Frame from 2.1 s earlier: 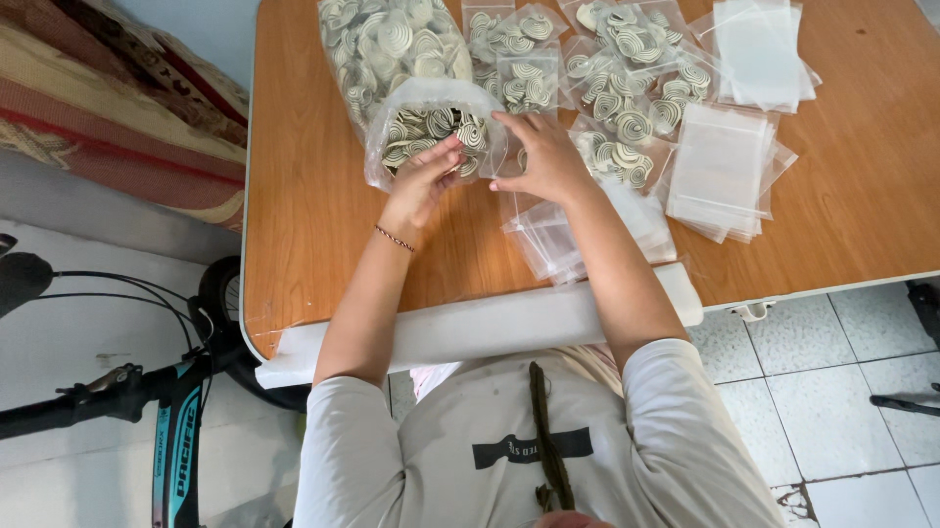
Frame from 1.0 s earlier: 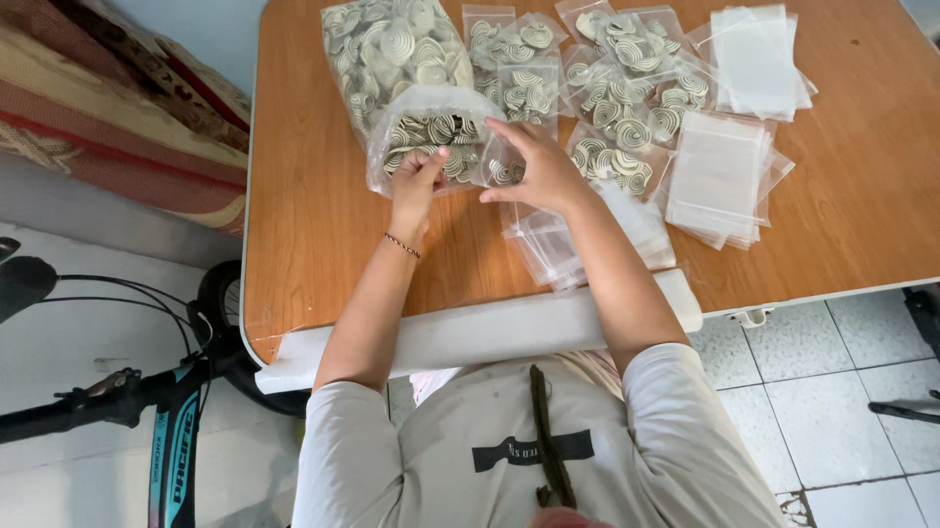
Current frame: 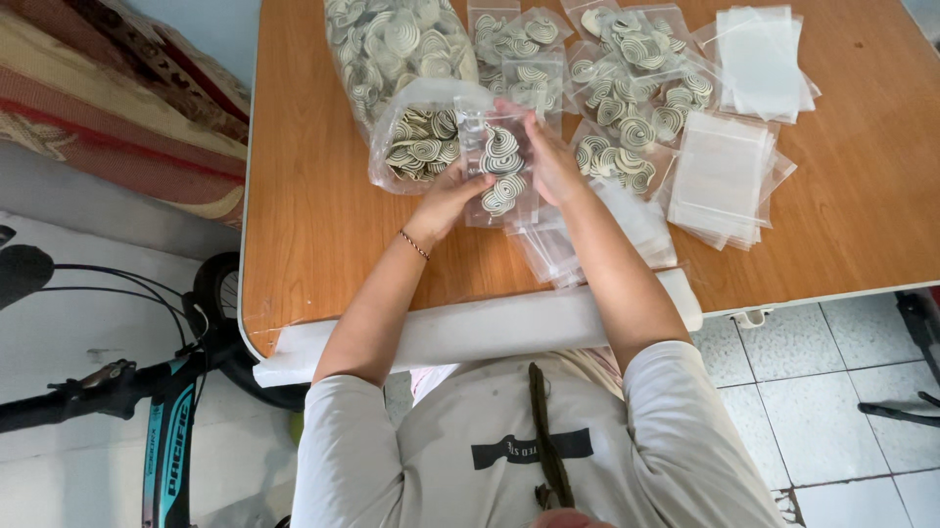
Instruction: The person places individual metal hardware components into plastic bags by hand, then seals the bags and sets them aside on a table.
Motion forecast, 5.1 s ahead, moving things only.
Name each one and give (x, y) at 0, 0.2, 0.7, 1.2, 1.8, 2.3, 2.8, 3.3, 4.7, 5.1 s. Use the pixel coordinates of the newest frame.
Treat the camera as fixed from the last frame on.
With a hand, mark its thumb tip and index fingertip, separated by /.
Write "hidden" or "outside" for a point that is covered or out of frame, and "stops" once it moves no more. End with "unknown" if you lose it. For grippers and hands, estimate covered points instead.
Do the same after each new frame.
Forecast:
small clear zip bag with spiral pieces: (496, 164) (497, 170) (492, 174) (476, 195) (474, 218) (469, 221) (460, 226) (462, 228) (474, 236) (474, 235)
left hand: (500, 178)/(496, 154) (505, 178)/(498, 160) (489, 160)/(491, 154) (484, 180)/(479, 169) (489, 222)/(483, 200) (485, 231)/(485, 202) (481, 232)/(473, 208) (480, 231)/(480, 208) (494, 231)/(497, 201) (484, 233)/(491, 200)
right hand: (528, 114)/(497, 103) (522, 117)/(495, 115) (500, 142)/(499, 129) (502, 148)/(506, 147) (507, 194)/(499, 186) (515, 212)/(500, 199) (497, 212)/(490, 203) (510, 221)/(495, 209) (503, 216)/(499, 200) (497, 212)/(497, 197)

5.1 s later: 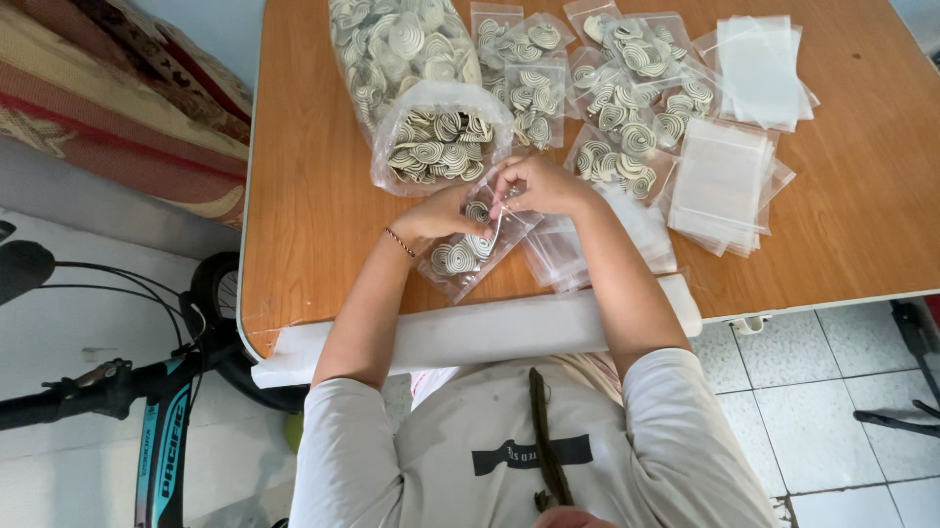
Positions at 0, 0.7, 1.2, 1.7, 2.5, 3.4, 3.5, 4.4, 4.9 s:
small clear zip bag with spiral pieces: (474, 239) (475, 236) (476, 232) (474, 228) (476, 226) (520, 191) (526, 192) (531, 191) (512, 187)
left hand: (484, 237)/(491, 204) (495, 228)/(497, 202) (487, 225)/(487, 197) (489, 221)/(489, 189) (488, 206)/(488, 186) (482, 163)/(478, 148) (455, 148)/(490, 153) (497, 191)/(504, 170) (485, 185)/(485, 173)
right hand: (497, 216)/(497, 201) (498, 191)/(493, 199) (506, 164)/(487, 195) (502, 158)/(492, 202) (498, 164)/(497, 188) (519, 140)/(515, 118) (518, 138)/(509, 119) (507, 150)/(489, 141) (488, 249)/(481, 138)

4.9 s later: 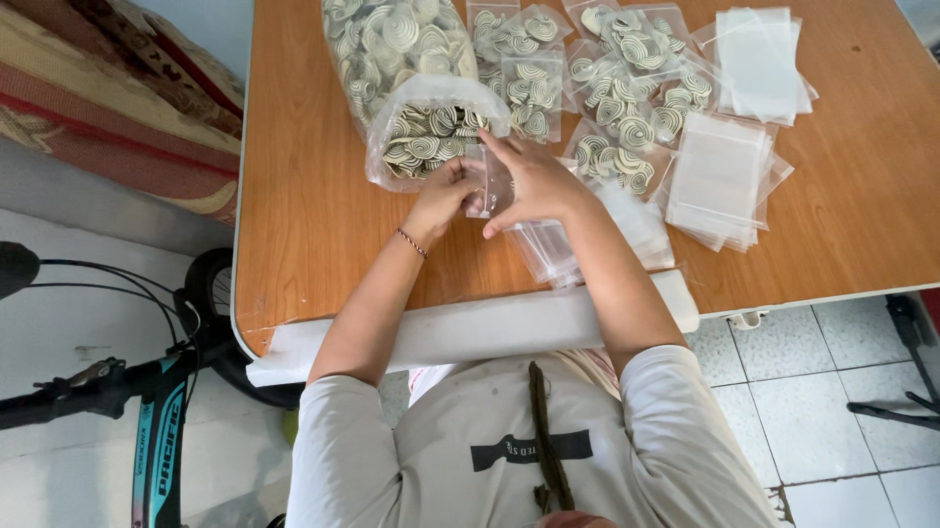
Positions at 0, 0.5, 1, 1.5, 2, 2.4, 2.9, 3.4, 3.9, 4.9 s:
striped spiral disc: hidden hidden hidden hidden hidden (478, 169) (503, 176) hidden hidden hidden
left hand: (483, 180)/(483, 168) (471, 170)/(472, 165) (453, 162)/(452, 134) (432, 127)/(434, 127) (446, 133)/(441, 127) (474, 174)/(471, 169) (473, 176)/(479, 161) (438, 121)/(437, 121) (435, 117)/(435, 118) (457, 170)/(457, 166)
right hand: (487, 245)/(480, 133) (494, 220)/(483, 145) (497, 214)/(490, 144) (499, 209)/(494, 144) (497, 209)/(497, 139) (494, 214)/(494, 141) (494, 217)/(495, 145) (493, 220)/(494, 148) (495, 218)/(495, 147) (478, 230)/(477, 142)

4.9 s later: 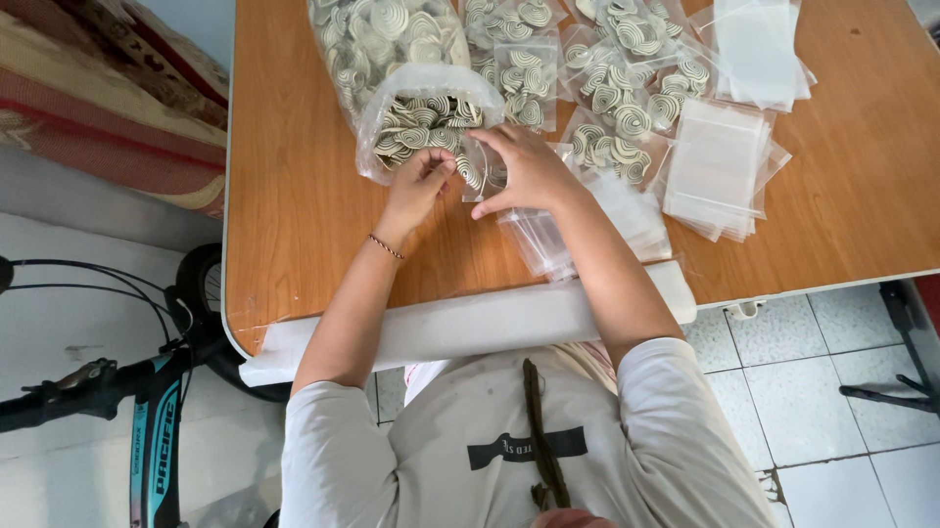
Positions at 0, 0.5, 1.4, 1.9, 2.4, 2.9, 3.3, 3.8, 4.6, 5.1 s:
small clear zip bag with spiral pieces: (496, 170) (496, 172) (492, 156) (499, 136) (486, 154) (464, 195) (447, 211) (448, 231) (443, 249) (446, 253)
striped spiral disc: (468, 170) (488, 179) (466, 151) (487, 107) (488, 129) (470, 178) (461, 188) (461, 201) (459, 226) (472, 239)
left hand: (450, 163)/(451, 159) (468, 182)/(472, 180) (439, 157)/(434, 128) (481, 184)/(466, 136) (484, 188)/(475, 162) (464, 201)/(459, 166) (469, 215)/(459, 186) (469, 226)/(474, 195) (468, 253)/(479, 215) (469, 259)/(472, 229)
right hand: (473, 225)/(470, 135) (474, 223)/(469, 136) (494, 141)/(488, 101) (539, 99)/(538, 96) (508, 117)/(521, 86) (490, 161)/(496, 152) (482, 173)/(485, 176) (471, 196)/(459, 185) (466, 222)/(445, 208) (469, 234)/(452, 218)

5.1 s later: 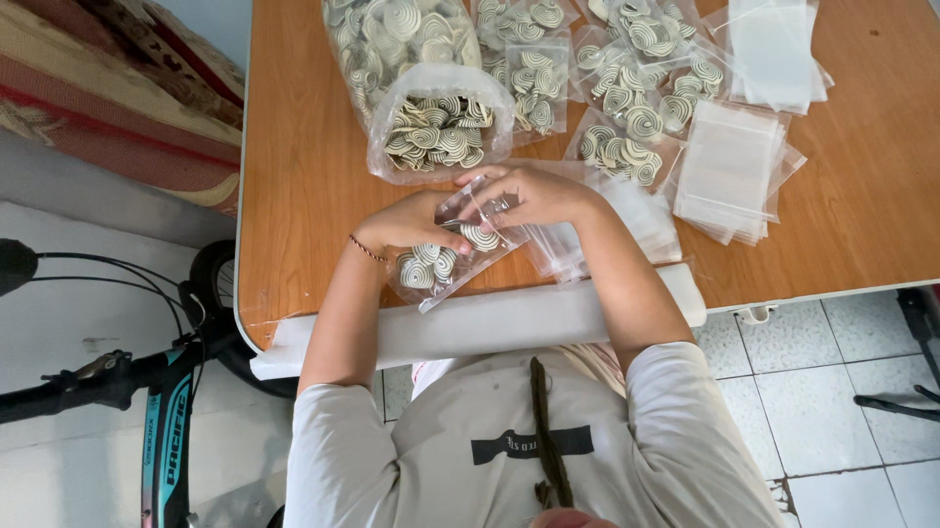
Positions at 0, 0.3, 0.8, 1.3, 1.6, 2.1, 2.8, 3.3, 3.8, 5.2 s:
small clear zip bag with spiral pieces: (452, 249) (454, 249) (454, 249) (458, 241) (458, 239) (461, 220) (481, 206) (483, 174) (491, 182) (513, 158)
left hand: (475, 256)/(479, 227) (472, 256)/(477, 227) (478, 256)/(478, 231) (479, 249)/(483, 218) (477, 246)/(481, 216) (479, 227)/(480, 187) (487, 215)/(487, 183) (480, 174)/(479, 143) (495, 190)/(480, 151) (475, 190)/(463, 140)
right hand: (476, 231)/(459, 215) (483, 235)/(460, 217) (486, 243)/(457, 224) (493, 232)/(477, 206) (500, 218)/(494, 215) (499, 171)/(480, 198) (501, 168)/(492, 179) (509, 146)/(500, 93) (514, 141)/(516, 74) (505, 195)/(495, 116)

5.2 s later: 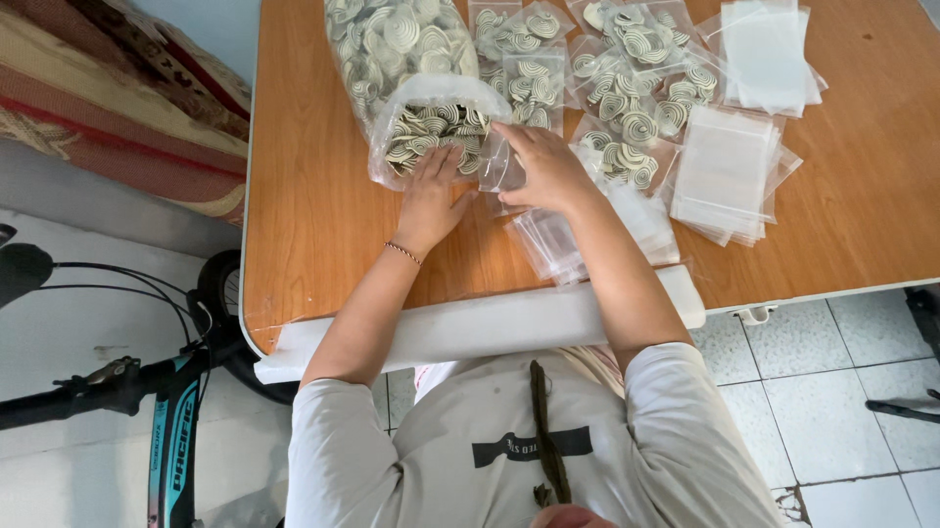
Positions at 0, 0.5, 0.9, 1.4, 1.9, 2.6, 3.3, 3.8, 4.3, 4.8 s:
striped spiral disc: hidden hidden hidden hidden (480, 171) (508, 187) (512, 184) (513, 181) (506, 179) (503, 186)
striped spiral disc: hidden hidden hidden hidden hidden hidden hidden hidden (469, 156) (486, 170)
left hand: (475, 196)/(462, 148) (436, 129)/(432, 108) (430, 120)/(431, 125) (431, 127)/(432, 120) (466, 168)/(464, 160) (465, 171)/(465, 166) (453, 146)/(431, 125) (449, 142)/(445, 115) (457, 164)/(462, 152) (470, 179)/(476, 171)
right hand: (504, 201)/(493, 124) (504, 204)/(489, 133) (500, 207)/(489, 133) (504, 205)/(494, 131) (496, 221)/(481, 134) (500, 226)/(484, 144) (503, 217)/(493, 139) (506, 215)/(495, 133) (493, 221)/(487, 121) (488, 224)/(477, 131)

